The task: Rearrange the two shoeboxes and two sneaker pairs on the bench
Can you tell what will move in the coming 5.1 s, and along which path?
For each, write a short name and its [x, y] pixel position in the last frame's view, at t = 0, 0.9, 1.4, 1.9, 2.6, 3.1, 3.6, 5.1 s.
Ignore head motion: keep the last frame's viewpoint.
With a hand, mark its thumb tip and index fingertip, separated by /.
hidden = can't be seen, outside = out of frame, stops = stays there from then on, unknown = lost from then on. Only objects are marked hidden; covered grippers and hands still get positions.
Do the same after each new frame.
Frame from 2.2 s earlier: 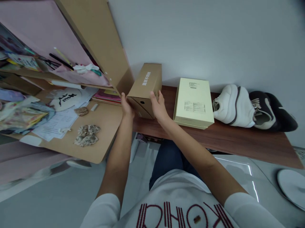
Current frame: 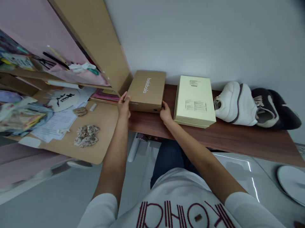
pale yellow shoebox: [195, 101] [195, 101] [193, 100] [194, 99] [193, 85] [190, 91] [194, 91] [185, 96]
left hand: [130, 95]/[127, 93] [157, 94]/[152, 86] [171, 104]/[173, 103] [174, 106]/[176, 107] [189, 99]/[181, 90] [188, 100]/[182, 91] [173, 109]/[174, 112] [170, 106]/[164, 101]
right hand: [162, 109]/[161, 101] [183, 107]/[186, 94] [204, 105]/[209, 98] [208, 108]/[210, 102] [210, 101]/[201, 93] unknown

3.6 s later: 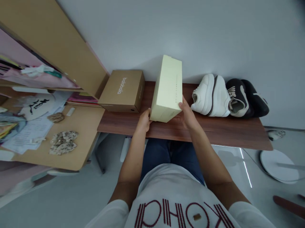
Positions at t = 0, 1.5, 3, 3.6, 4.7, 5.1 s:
pale yellow shoebox: [167, 88] [160, 94] [158, 92] stops
white sneaker: [203, 95] [203, 95] [203, 94] [199, 94] [188, 93] [187, 94]
white sneaker: [220, 98] [220, 98] [219, 97] [217, 97] [207, 95] [206, 96]
left hand: [150, 108]/[153, 110] [144, 105]/[140, 100] [200, 109]/[192, 100] [199, 110]/[197, 103] [194, 110]/[196, 106] [192, 110]/[193, 106]
right hand: [182, 102]/[182, 93] [174, 115]/[174, 105] [216, 112]/[220, 104] [216, 112]/[217, 106] [203, 110]/[202, 106] [202, 110]/[201, 106]

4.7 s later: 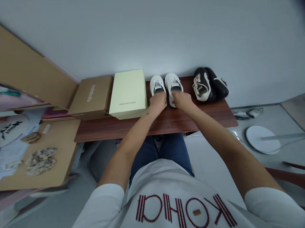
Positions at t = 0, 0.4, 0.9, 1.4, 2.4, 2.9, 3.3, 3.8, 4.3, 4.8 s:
white sneaker: [158, 89] [158, 90] [158, 92] [158, 92] [158, 92] [158, 92] [158, 92] [158, 92] [158, 91] [166, 91]
white sneaker: [174, 88] [173, 89] [175, 90] [175, 90] [175, 90] [175, 90] [175, 90] [175, 90] [173, 89] [183, 89]
left hand: [165, 104]/[166, 100] [164, 104]/[165, 100] [186, 96]/[187, 89] [208, 100]/[204, 95] [206, 101]/[206, 97] unknown
right hand: [174, 102]/[173, 99] [173, 102]/[172, 99] [193, 90]/[194, 86] [220, 90]/[224, 92] [206, 96]/[213, 91] [208, 99]/[211, 93] [218, 81]/[214, 79] [182, 133]/[178, 132] [173, 106]/[180, 96] [190, 97]/[187, 98]

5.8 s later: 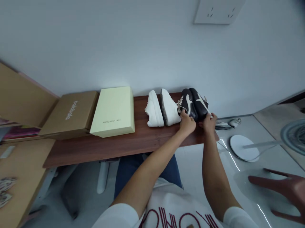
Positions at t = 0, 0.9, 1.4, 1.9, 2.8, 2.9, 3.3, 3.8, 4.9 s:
brown cardboard shoebox: [71, 115] [71, 115] [71, 115] [76, 116] [72, 118] [73, 117] [81, 114] [86, 116] [48, 120]
pale yellow shoebox: [113, 111] [109, 110] [123, 117] stops
right hand: [209, 113]/[209, 113] [131, 127]/[133, 122] [141, 127]/[144, 121] [80, 134]/[98, 124] [77, 140]/[89, 130] [72, 138]/[84, 129] [81, 130]/[87, 129] [94, 132]/[102, 125] [57, 134]/[53, 125]

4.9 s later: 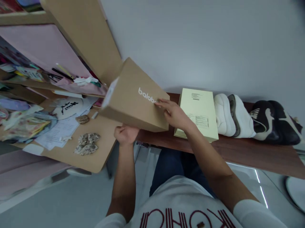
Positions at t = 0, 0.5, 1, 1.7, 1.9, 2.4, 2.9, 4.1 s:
brown cardboard shoebox: [136, 98] [143, 112] [156, 104] [146, 102] [144, 101] [138, 100] [148, 99] [155, 105]
right hand: [156, 113]/[152, 104] [154, 121]/[151, 105] [151, 123]/[148, 114] [163, 128]/[168, 114] [191, 136]/[198, 122] [170, 142]/[171, 126] [147, 123]/[151, 110] [171, 127]/[174, 113]

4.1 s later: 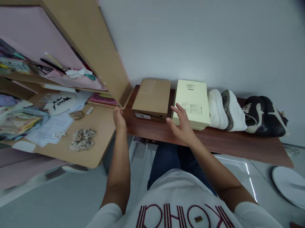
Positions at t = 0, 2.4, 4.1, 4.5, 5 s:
brown cardboard shoebox: [152, 99] [148, 96] [153, 90] [144, 85] [146, 94]
right hand: [168, 120]/[170, 107] [157, 104]/[167, 98] [160, 97]/[166, 88] [153, 98]/[160, 95] [154, 103]/[158, 99]

